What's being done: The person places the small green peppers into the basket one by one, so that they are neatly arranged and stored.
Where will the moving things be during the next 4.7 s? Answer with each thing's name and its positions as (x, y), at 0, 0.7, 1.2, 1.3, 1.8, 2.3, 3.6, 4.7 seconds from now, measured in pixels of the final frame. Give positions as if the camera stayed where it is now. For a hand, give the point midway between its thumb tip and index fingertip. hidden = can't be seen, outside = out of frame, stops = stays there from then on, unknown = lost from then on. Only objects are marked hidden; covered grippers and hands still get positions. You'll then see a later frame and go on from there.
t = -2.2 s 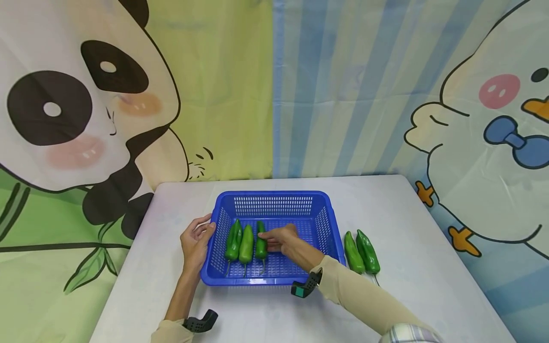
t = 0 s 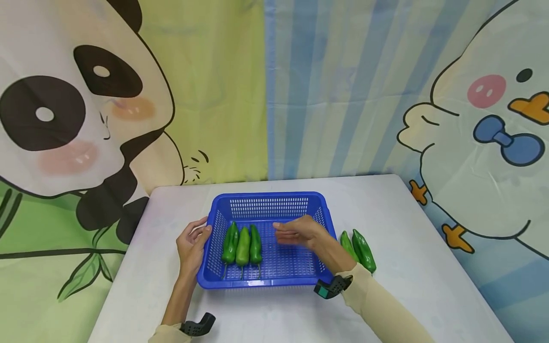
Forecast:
right hand: (274, 228) (300, 215) (327, 209) (333, 209) (352, 217) (365, 224) (368, 250) (367, 253)

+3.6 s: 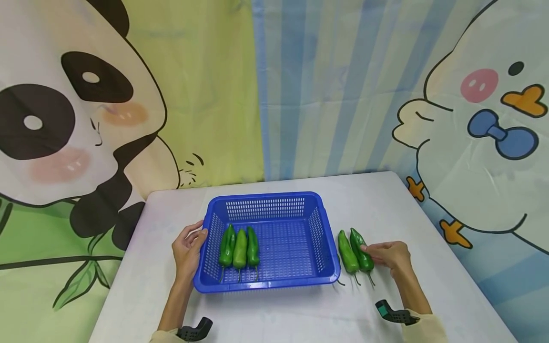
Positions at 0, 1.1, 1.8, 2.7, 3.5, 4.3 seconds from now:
plump dark green pepper: (360, 251) (361, 250) (362, 242) (361, 234) (348, 226) (327, 224)
right hand: (366, 249) (364, 251) (367, 243) (363, 236) (351, 228) (330, 226)

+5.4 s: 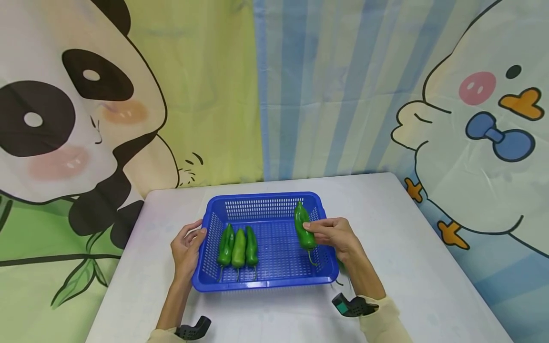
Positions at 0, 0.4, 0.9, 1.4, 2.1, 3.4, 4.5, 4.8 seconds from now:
plump dark green pepper: (304, 227) (293, 229) (280, 230) (272, 231) (270, 232) (263, 244) stops
right hand: (305, 227) (294, 230) (280, 232) (273, 232) (269, 233) (265, 242) (279, 233) (283, 229)

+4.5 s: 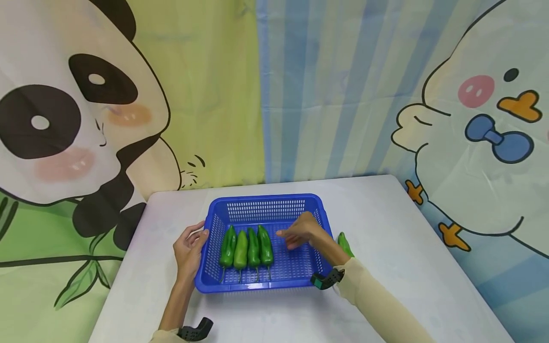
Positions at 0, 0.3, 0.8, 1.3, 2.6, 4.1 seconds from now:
right hand: (280, 235) (284, 230) (298, 221) (318, 216) (367, 233) (347, 257)

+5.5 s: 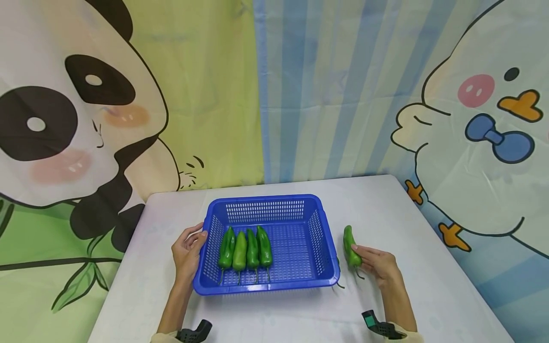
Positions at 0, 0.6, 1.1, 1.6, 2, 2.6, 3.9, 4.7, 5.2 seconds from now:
light green pepper: (351, 247) (350, 242) (348, 237) (346, 234) (345, 231) (340, 229) (320, 228) (305, 227) (297, 228)
right hand: (351, 249) (350, 244) (348, 239) (347, 235) (346, 233) (343, 231) (322, 230) (307, 228) (299, 230)

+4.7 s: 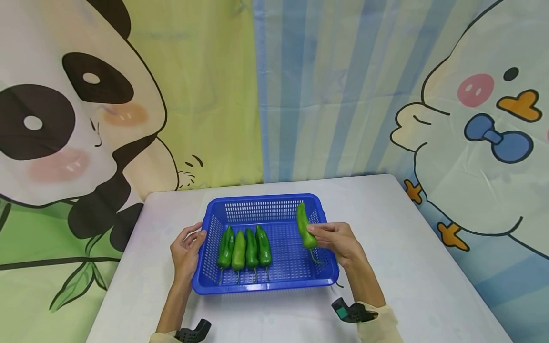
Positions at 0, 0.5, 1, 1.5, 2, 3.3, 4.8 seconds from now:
light green pepper: (305, 227) (296, 227) (291, 229) (286, 233) (281, 239) (276, 242) (276, 243)
right hand: (306, 228) (298, 229) (292, 231) (285, 235) (279, 242) (276, 244) (306, 215)

